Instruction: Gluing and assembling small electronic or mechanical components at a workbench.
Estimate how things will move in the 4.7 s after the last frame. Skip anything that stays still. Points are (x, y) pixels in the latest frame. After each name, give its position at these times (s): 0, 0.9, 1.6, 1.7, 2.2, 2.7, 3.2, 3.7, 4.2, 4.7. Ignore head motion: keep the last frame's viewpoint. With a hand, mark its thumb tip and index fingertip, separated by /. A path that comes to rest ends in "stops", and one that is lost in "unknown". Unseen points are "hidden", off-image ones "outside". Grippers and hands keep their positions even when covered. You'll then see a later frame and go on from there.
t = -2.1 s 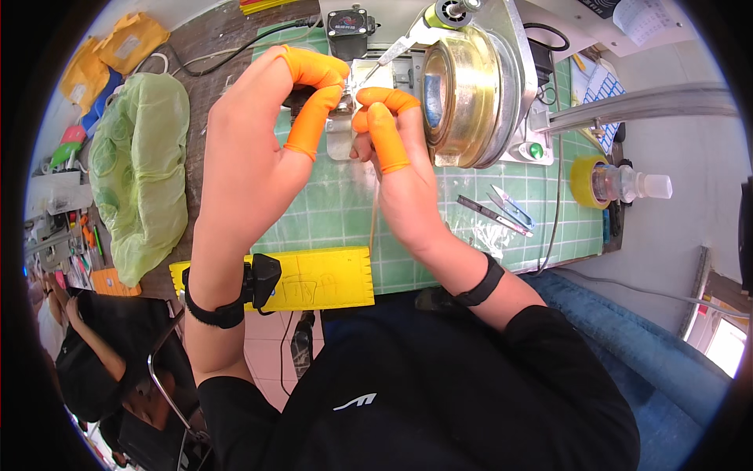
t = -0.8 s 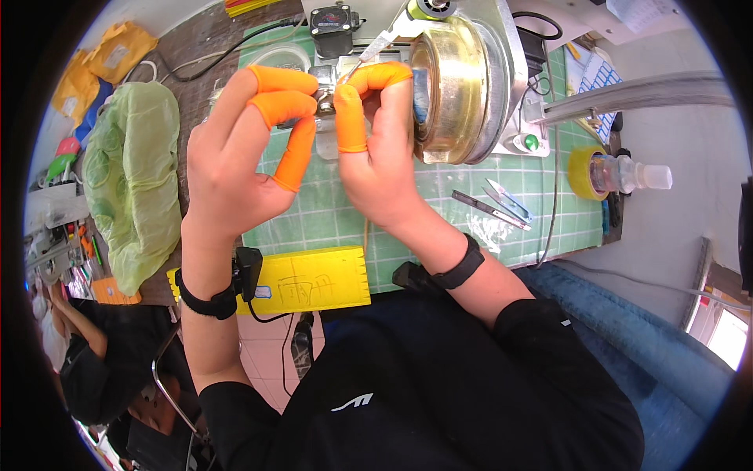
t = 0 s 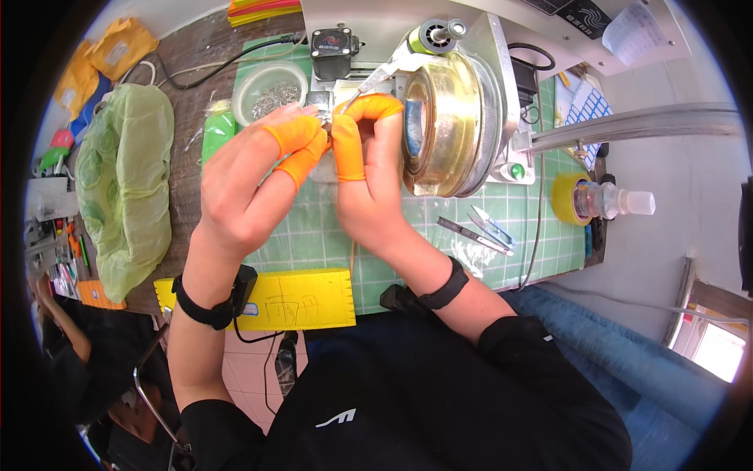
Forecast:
left hand: (305, 169)/(307, 139) (262, 198)/(259, 138) (332, 309)/(341, 260) (387, 319)/(384, 281) (364, 299)/(362, 261) (412, 288)/(417, 262) (496, 372)/(492, 329) (391, 342)/(404, 307) (241, 186)/(241, 139) (397, 121)/(419, 88)
right hand: (333, 128)/(340, 118) (368, 128)/(345, 134) (367, 289)/(336, 240) (394, 311)/(365, 250) (610, 189)/(629, 168) (620, 175)/(622, 176) (434, 332)/(439, 326) (370, 395)/(359, 381) (484, 130)/(483, 120) (438, 123)/(432, 110)

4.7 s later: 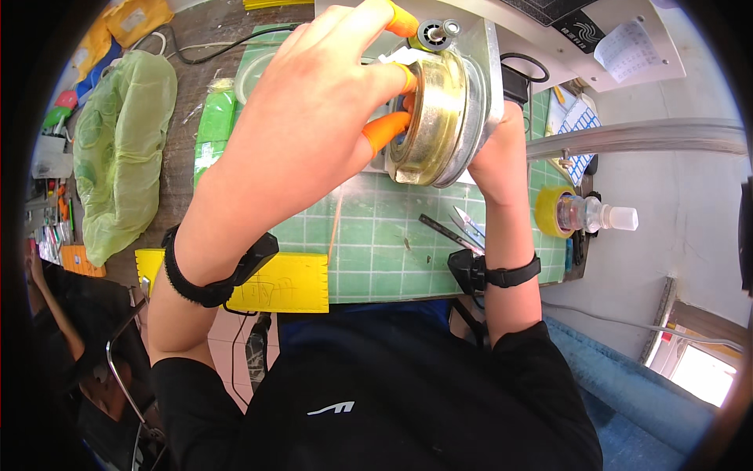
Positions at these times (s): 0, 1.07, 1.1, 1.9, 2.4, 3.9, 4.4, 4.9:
left hand: (391, 113)/(415, 83) (245, 137)/(252, 118) (243, 129)/(251, 110) (220, 120)/(224, 106) (209, 120)/(212, 102) (274, 52)/(312, 42) (435, 16)/outside (326, 79)/(350, 72)
right hand: (430, 122)/(426, 109) (491, 144)/(495, 130) (497, 142)/(502, 128) (568, 175)/(570, 164) (544, 176)/(552, 169) (331, 128)/(345, 96) (333, 98)/(332, 92) (351, 83)/(349, 75)

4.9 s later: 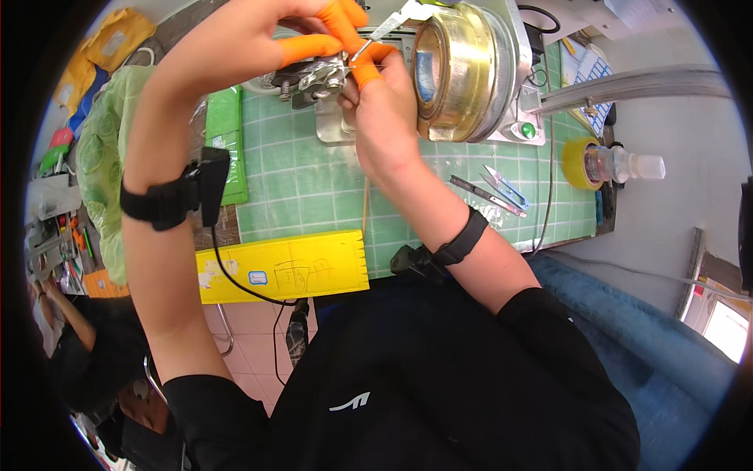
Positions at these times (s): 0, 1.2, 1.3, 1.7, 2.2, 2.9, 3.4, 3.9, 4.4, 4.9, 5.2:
thin wooden applicator stick: (366, 203) (366, 203) (366, 203) (366, 203) (374, 178) (386, 146) (422, 149) (379, 184) stops
left hand: (329, 49)/(353, 38) (251, 248)/(276, 179) (197, 32)/(219, 36) (321, 47)/(336, 25) (363, 231)/(361, 220) (349, 210)/(349, 198) (348, 212)/(348, 203) (348, 210)/(347, 203) (367, 231)/(367, 223) (244, 50)/(247, 38) (236, 84)/(242, 69)
right hand: (354, 53)/(350, 45) (345, 67)/(347, 64) (331, 54)/(334, 47) (341, 52)/(344, 40) (379, 224)/(374, 209) (389, 169)/(378, 120) (433, 201)/(417, 161) (393, 225)/(395, 160) (583, 150)/(568, 120) (586, 162)/(569, 145) (575, 159)/(558, 169)

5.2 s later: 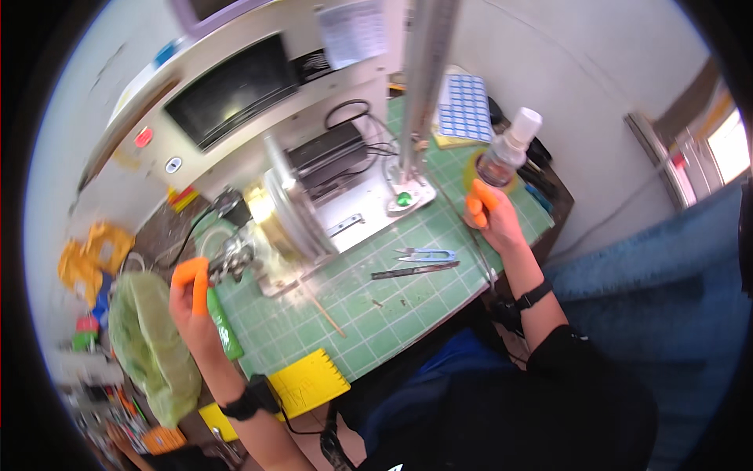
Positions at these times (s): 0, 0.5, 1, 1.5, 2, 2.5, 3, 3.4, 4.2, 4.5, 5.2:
left hand: (199, 275)/(199, 264) (192, 283)/(192, 272) (196, 282)/(195, 271) (194, 282)/(193, 266) (208, 279)/(205, 266) (213, 276)/(211, 270) (212, 277)/(209, 270) (213, 277)/(210, 269) (212, 278)/(210, 270) (211, 276)/(211, 268) (221, 271)/(217, 263)
right hand: (483, 181)/(475, 201) (471, 188)/(474, 219) (473, 188)/(473, 218) (476, 187)/(474, 217) (489, 184)/(483, 206) (482, 191)/(474, 206) (481, 190)/(462, 178) (476, 189)/(459, 186) (484, 184)/(477, 205) (487, 181)/(479, 204) (492, 177)/(485, 194)

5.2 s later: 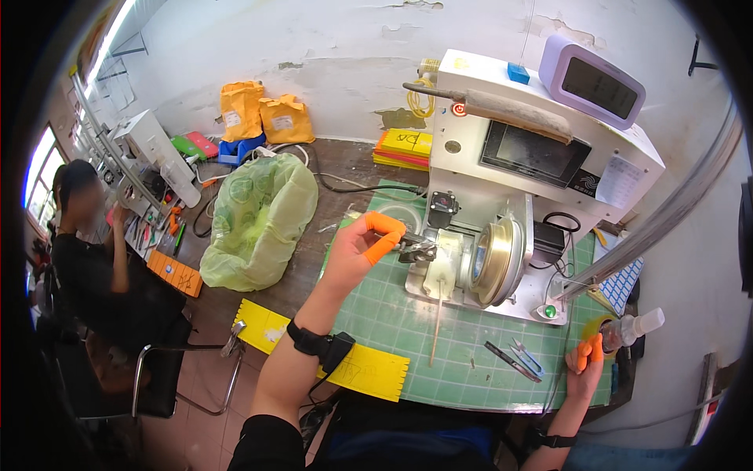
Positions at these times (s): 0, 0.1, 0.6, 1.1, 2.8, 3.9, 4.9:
left hand: (395, 241)/(397, 232) (396, 240)/(398, 232) (393, 240)/(396, 232) (392, 241)/(395, 232) (385, 241)/(387, 233) (381, 240)/(381, 232) (385, 245)/(388, 232)
right hand: (601, 337)/(588, 346) (602, 338)/(589, 347) (599, 338)/(586, 348) (599, 338)/(586, 348) (530, 374)/(532, 355) (535, 367)/(536, 353) (535, 363)/(536, 354)

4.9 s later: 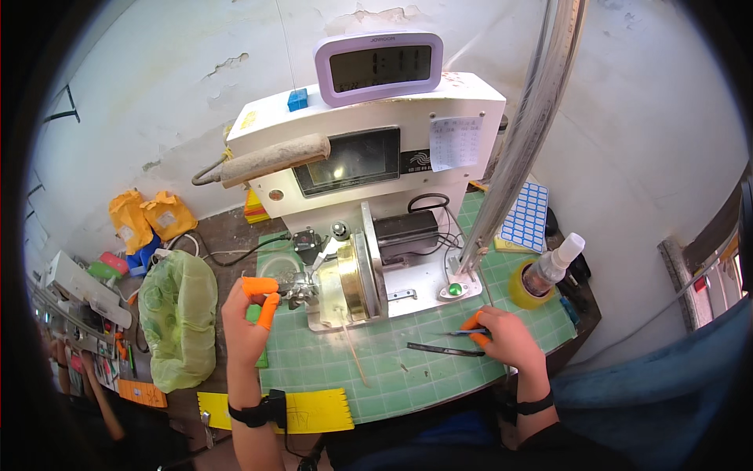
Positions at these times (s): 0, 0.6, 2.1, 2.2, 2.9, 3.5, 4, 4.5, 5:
blue thread snips: (469, 332) (470, 334) (363, 304) (363, 304) (354, 301) (452, 355) (473, 319) (472, 328) (466, 337)
left hand: (275, 301)/(271, 288) (294, 298)/(291, 289) (297, 288)/(301, 286) (297, 289)/(302, 286) (295, 290)/(299, 288) (290, 283)/(292, 279) (208, 332)/(211, 318) (232, 340)/(232, 327) (274, 302)/(266, 282)
right hand: (475, 338)/(472, 330) (470, 341)/(472, 331) (347, 294)/(320, 316) (347, 294)/(318, 315) (342, 293)/(315, 311) (430, 366)/(424, 352) (464, 331)/(451, 321) (465, 339)/(454, 326) (458, 352)/(453, 337)

